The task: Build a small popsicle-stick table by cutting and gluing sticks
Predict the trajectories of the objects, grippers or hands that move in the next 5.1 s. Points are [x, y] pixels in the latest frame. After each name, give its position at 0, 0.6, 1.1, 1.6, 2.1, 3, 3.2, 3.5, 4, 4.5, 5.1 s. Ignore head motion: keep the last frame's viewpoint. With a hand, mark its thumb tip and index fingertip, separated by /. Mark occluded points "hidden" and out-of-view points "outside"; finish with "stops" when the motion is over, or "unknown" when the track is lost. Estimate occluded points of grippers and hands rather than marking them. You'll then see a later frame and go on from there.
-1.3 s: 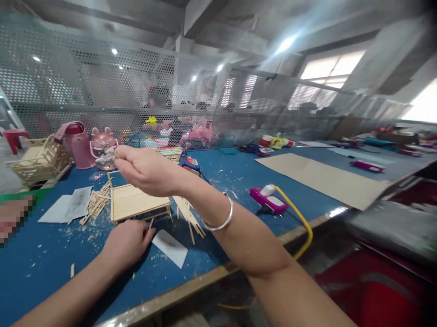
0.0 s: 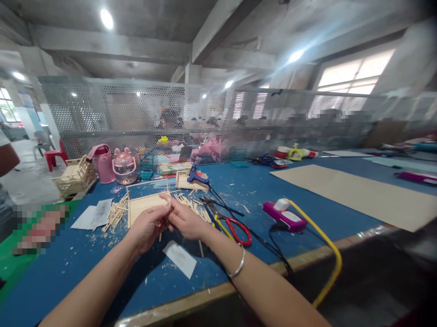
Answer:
small bunch of short wooden sticks: [167, 203] [167, 206] [167, 208] [168, 209] [167, 207] [166, 213] [166, 211] [162, 206] [164, 215] [165, 209] [164, 204]
left hand: [172, 206]/[173, 215] [173, 208]/[172, 219] [173, 207]/[172, 220] [175, 210]/[175, 224] [172, 208]/[171, 221] [168, 204]/[167, 207] [170, 205]/[169, 209] [168, 205]/[169, 210] [170, 209]/[173, 213] [165, 202]/[167, 203] [161, 198]/[168, 198]
right hand: [164, 214]/[157, 197] [162, 218]/[153, 207] [162, 217]/[153, 207] [164, 219]/[153, 213] [168, 207]/[163, 211] [252, 228]/[249, 225] [210, 212]/[199, 198] [165, 218]/[158, 196] [164, 228]/[156, 208] [170, 212]/[168, 197] [165, 207]/[166, 217]

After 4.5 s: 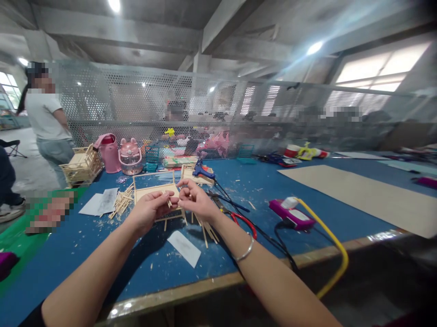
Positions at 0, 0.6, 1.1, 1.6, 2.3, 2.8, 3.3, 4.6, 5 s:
red and yellow handled scissors: [229, 215] [229, 215] [229, 215] [229, 215] [229, 215] [229, 215] [224, 218] [262, 198] [211, 169]
small bunch of short wooden sticks: [173, 200] [172, 195] [174, 200] [170, 213] [166, 198] [166, 196] [166, 197] [166, 198] [171, 197]
thin wooden stick: hidden hidden hidden hidden [180, 202] [179, 219] stops
left hand: [173, 193]/[175, 194] [169, 188]/[176, 190] [175, 206]/[178, 203] [176, 206]/[171, 213] [169, 195]/[168, 199] [172, 197]/[170, 201] [173, 196]/[171, 202] [173, 194]/[170, 198] [174, 199]/[174, 202]
right hand: [178, 203]/[176, 188] [173, 198]/[174, 208] [176, 206]/[179, 211] [179, 235]/[180, 235] [184, 209]/[173, 209] [186, 218]/[183, 217] [227, 219]/[231, 220] [274, 214]/[252, 193] [185, 185]/[190, 179]

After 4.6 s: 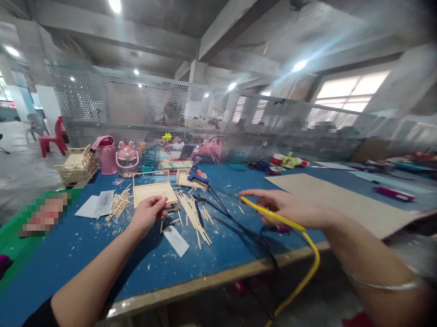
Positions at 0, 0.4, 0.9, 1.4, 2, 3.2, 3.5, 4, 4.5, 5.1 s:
red and yellow handled scissors: [251, 203] [202, 183] [197, 193] [195, 194] [195, 196] [183, 204] [183, 205] [182, 204] [232, 238] [218, 230]
small bunch of short wooden sticks: [165, 200] [169, 200] [175, 205] [176, 206] [175, 204] [162, 190] [165, 193] [163, 191] [166, 197] [166, 197]
left hand: [171, 197]/[168, 200] [172, 202]/[172, 204] [181, 208]/[181, 212] [182, 207]/[181, 211] [181, 209]/[178, 210] [164, 189]/[164, 192] [168, 192]/[168, 198] [168, 193]/[167, 201] [171, 198]/[168, 211] [171, 199]/[168, 211]
right hand: [260, 217]/[242, 197] [183, 188]/[187, 183] [177, 204]/[181, 191] [177, 206]/[181, 192] [176, 204]/[180, 191] [168, 217]/[171, 200] [169, 218]/[167, 204] [168, 213]/[170, 204] [234, 240]/[237, 233] [223, 230]/[221, 228]

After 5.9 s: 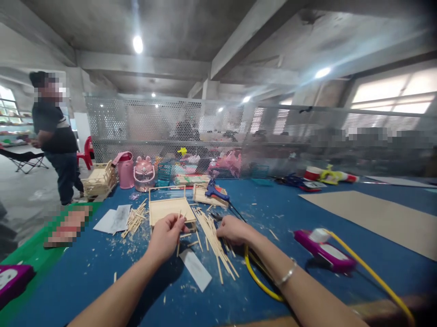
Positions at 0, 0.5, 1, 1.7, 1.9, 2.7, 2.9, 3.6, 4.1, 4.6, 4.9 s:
blue-handled cutting pliers: [218, 219] [219, 209] [199, 190] [202, 199] [217, 190] [213, 202] [209, 205] [221, 200] [220, 201] [216, 201] [215, 202]
small bunch of short wooden sticks: [180, 215] [180, 216] [186, 215] [190, 222] [176, 208] [191, 231] [191, 233] [193, 228] [195, 229] [190, 226] [190, 228]
left hand: [186, 217]/[186, 227] [187, 217]/[187, 228] [189, 219]/[192, 225] [192, 222]/[194, 233] [183, 211]/[185, 216] [199, 235]/[194, 245] [199, 234]/[198, 244] [190, 233]/[193, 231] [196, 235]/[195, 242] stops
right hand: [219, 234]/[224, 242] [228, 216]/[226, 211] [221, 210]/[218, 208] [205, 236]/[187, 211] [203, 213]/[202, 196] [190, 224]/[195, 212] [190, 228]/[194, 216] [197, 222]/[200, 209] [196, 225]/[200, 212] [192, 224]/[196, 213] [191, 225]/[196, 213]

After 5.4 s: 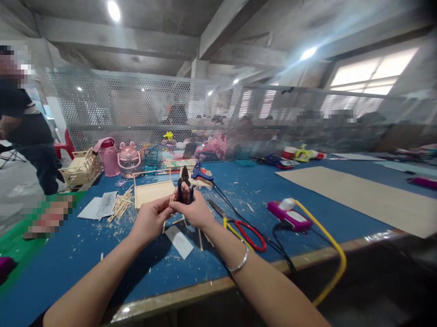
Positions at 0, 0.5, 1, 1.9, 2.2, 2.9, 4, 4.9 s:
blue-handled cutting pliers: [185, 182] [182, 185] [178, 188] [175, 193] [173, 193] [175, 193] [172, 194] [171, 196]
small bunch of short wooden sticks: [170, 203] [169, 205] [164, 196] [161, 192] [161, 193] stops
left hand: [177, 208]/[179, 196] [174, 210]/[170, 188] [170, 196]/[167, 200] [167, 194]/[167, 196] [168, 196]/[169, 197] [166, 192]/[165, 192] [164, 197]/[169, 194] [167, 197]/[170, 206]
right hand: [170, 203]/[175, 197] [172, 204]/[175, 197] [183, 202]/[173, 185] [186, 207]/[176, 186] [184, 207]/[173, 189] [186, 207]/[173, 193] [187, 212]/[169, 194] [188, 213]/[168, 195]

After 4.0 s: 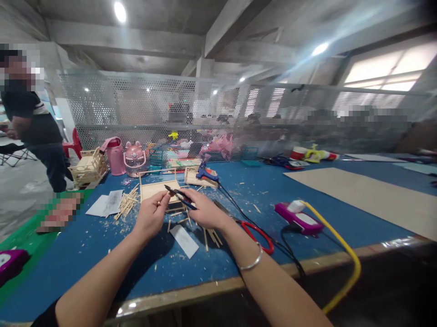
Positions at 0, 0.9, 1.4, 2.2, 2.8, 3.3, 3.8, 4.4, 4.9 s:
blue-handled cutting pliers: [177, 193] [176, 196] [181, 192] [171, 197] [181, 194] [197, 178] [169, 198] [174, 192] [177, 190]
small bunch of short wooden sticks: [167, 194] [167, 196] [157, 191] [167, 197] [171, 197] [160, 193] [165, 207] [150, 192] [159, 199]
left hand: [170, 196]/[175, 193] [172, 196]/[176, 205] [162, 188]/[167, 185] [170, 195]/[164, 216] [172, 195]/[171, 205] [164, 190]/[160, 198] [154, 188]/[172, 205] [167, 191]/[152, 194] unknown
right hand: [192, 212]/[174, 194] [193, 213]/[174, 194] [191, 208]/[176, 194] [186, 208]/[181, 198] [188, 213]/[180, 205] [193, 195]/[194, 188] [173, 218]/[166, 201] [190, 206]/[183, 175] [188, 204]/[185, 179]

